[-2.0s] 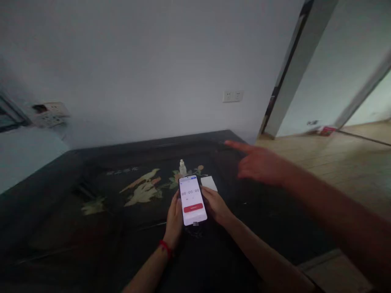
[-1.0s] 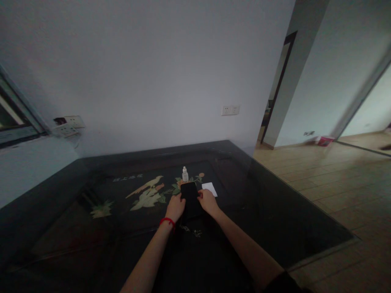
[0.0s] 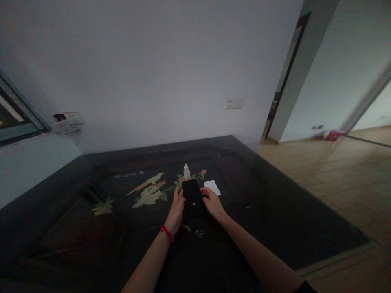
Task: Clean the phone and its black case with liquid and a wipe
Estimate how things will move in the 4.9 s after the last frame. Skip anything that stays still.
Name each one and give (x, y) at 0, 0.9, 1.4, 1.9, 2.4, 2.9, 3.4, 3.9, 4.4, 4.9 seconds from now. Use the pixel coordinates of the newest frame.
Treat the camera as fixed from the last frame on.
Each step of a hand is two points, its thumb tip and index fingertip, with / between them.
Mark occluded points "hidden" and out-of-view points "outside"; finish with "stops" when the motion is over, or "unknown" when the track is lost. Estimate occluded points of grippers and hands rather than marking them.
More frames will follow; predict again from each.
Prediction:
black smartphone: (193, 198) (194, 197) (194, 198) (194, 198) (194, 199) (187, 200) (191, 199) (191, 200) (189, 201) (190, 207)
black phone case: (193, 199) (194, 198) (194, 199) (194, 199) (194, 200) (187, 200) (191, 200) (191, 201) (189, 202) (190, 208)
left hand: (186, 199)/(178, 186) (181, 197)/(180, 188) (183, 201)/(182, 189) (184, 200)/(182, 188) (182, 195)/(183, 190) (187, 192)/(183, 183) (191, 198)/(189, 183) (191, 200)/(189, 184) (189, 202)/(188, 186) (189, 210)/(193, 191)
right hand: (205, 200)/(199, 191) (205, 198)/(200, 187) (205, 199)/(200, 188) (205, 199)/(200, 188) (203, 199)/(199, 188) (205, 184)/(202, 179) (209, 187)/(202, 181) (208, 190)/(199, 182) (208, 193)/(198, 184) (210, 200)/(199, 195)

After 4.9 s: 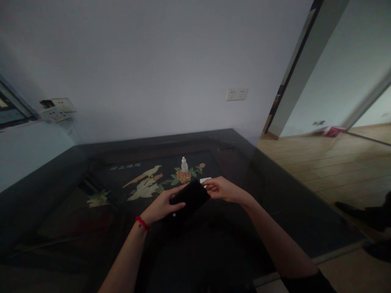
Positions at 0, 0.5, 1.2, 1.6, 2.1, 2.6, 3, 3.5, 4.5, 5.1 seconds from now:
black smartphone: (186, 202) (187, 202) (185, 203) (185, 204) (191, 215) (196, 208) (191, 200) (192, 198) (193, 193) (193, 192)
black phone case: (186, 203) (187, 203) (185, 204) (185, 205) (192, 215) (197, 209) (189, 202) (185, 202) (169, 197) (171, 198)
left hand: (185, 205)/(190, 185) (185, 204)/(189, 185) (184, 205)/(189, 186) (185, 207)/(189, 186) (190, 219)/(198, 195) (194, 213)/(196, 185) (193, 194)/(188, 178) (186, 186)/(200, 190) (166, 191)/(164, 179) (169, 190)/(165, 182)
right hand: (207, 195)/(196, 190) (205, 194)/(195, 188) (209, 197)/(197, 189) (209, 198)/(196, 191) (209, 201)/(197, 198) (209, 192)/(208, 187) (196, 184)/(197, 176) (196, 181)/(196, 173) (189, 175)/(188, 171) (192, 175)/(192, 172)

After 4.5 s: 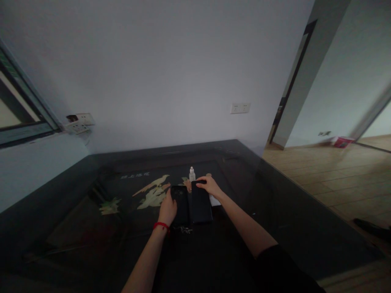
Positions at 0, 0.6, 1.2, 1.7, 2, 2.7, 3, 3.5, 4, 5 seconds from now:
black phone case: (180, 205) (182, 205) (184, 204) (180, 203) (180, 203) (185, 199) stops
small clear liquid bottle: (192, 177) (192, 177) (192, 177) (192, 177) (192, 177) (198, 176) (196, 175) (205, 174) (216, 184) (208, 177)
white spray cap with tube: (192, 169) (192, 169) (192, 169) (192, 169) (192, 169) (199, 168) (197, 168) (206, 164) (219, 175) (223, 180)
left hand: (174, 200)/(172, 188) (177, 199)/(173, 191) (173, 205)/(173, 203) (171, 200)/(173, 200) (173, 201)/(172, 199) (183, 190)/(183, 185) (197, 180)/(195, 174) (207, 175)/(204, 173) (218, 187)/(215, 183) (210, 182)/(208, 178)
right hand: (196, 184)/(195, 180) (199, 184)/(199, 181) (214, 210)/(209, 194) (213, 206)/(210, 195) (199, 176)/(198, 172) (198, 172)/(199, 169) (196, 171)/(197, 168) (203, 169)/(205, 166) (217, 177)/(216, 176) (222, 179)/(221, 179)

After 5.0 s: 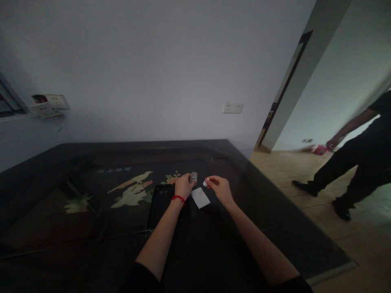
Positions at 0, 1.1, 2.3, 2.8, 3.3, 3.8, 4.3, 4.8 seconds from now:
black phone case: (160, 205) (160, 205) (160, 205) (160, 205) (159, 208) (152, 206) (179, 223) (173, 217)
white spray cap with tube: (206, 182) (209, 165) (189, 165) stops
white wipe: (200, 198) (200, 198) (200, 198) (200, 197) (197, 197) (201, 188) (183, 188) (173, 196)
left hand: (195, 182)/(193, 178) (197, 183)/(196, 177) (192, 174)/(188, 172) (189, 175)/(186, 170) (152, 202)/(147, 205) (152, 194)/(156, 194) (180, 205)/(180, 193) (173, 196)/(184, 199)
right hand: (206, 180)/(205, 181) (212, 164)/(211, 163) (205, 186)/(204, 185) (205, 195)/(204, 191) (197, 200)/(204, 192) (201, 192)/(204, 181) (189, 189)/(181, 186) (179, 198)/(171, 196)

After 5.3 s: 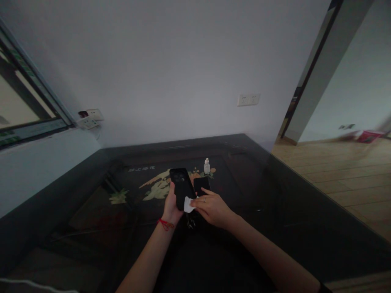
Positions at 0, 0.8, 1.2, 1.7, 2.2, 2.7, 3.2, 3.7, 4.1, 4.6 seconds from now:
black phone case: (182, 189) (202, 202) (200, 200) (202, 201) (185, 189) (183, 188) (194, 197) (196, 194) (204, 201) (203, 207)
white wipe: (189, 204) (200, 179) (196, 187) (199, 180) (188, 203) (189, 201) (207, 191) (218, 179) (208, 177) (199, 185)
left hand: (177, 184)/(191, 182) (197, 192)/(202, 187) (192, 190)/(202, 186) (195, 191)/(204, 187) (178, 184)/(192, 182) (176, 182)/(187, 179) (196, 190)/(186, 178) (198, 193)/(185, 178) (208, 199)/(194, 183) (194, 190)/(206, 188)
right hand: (195, 209)/(188, 209) (207, 186)/(200, 179) (205, 195)/(194, 189) (207, 187)/(197, 179) (200, 207)/(185, 205) (199, 206)/(188, 204) (202, 190)/(201, 185) (216, 180)/(216, 178) (215, 185)/(208, 178) (209, 192)/(196, 186)

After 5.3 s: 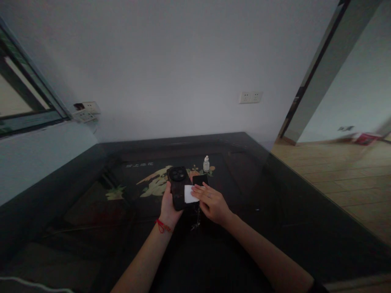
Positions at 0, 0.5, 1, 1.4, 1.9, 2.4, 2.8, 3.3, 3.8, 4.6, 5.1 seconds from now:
black smartphone: (200, 181) (200, 181) (200, 181) (200, 181) (200, 181) (200, 181) (200, 181) (210, 195) (204, 193) (206, 207) (193, 191)
black phone case: (181, 188) (199, 198) (199, 200) (184, 189) (180, 187) (181, 192) (182, 195) (174, 195) stops
white wipe: (191, 194) (206, 175) (195, 183) (179, 211) (183, 204) (214, 175) (216, 180) (215, 186) (214, 183) (204, 179) (186, 207)
left hand: (172, 181)/(188, 177) (191, 184)/(206, 187) (190, 185)/(201, 183) (175, 182)/(191, 180) (172, 179)/(187, 177) (187, 189)/(178, 173) (193, 191)/(186, 177) (201, 186)/(198, 177) (197, 184)/(193, 179) (199, 189)/(206, 182) (180, 182)/(188, 175)
right hand: (202, 201)/(188, 193) (214, 183)/(205, 173) (203, 192)/(192, 183) (191, 214)/(176, 210) (195, 209)/(182, 204) (219, 175)/(215, 173) (217, 181)/(217, 174) (215, 184)/(214, 182) (213, 181)/(212, 179) (210, 186)/(200, 177) (192, 212)/(179, 209)

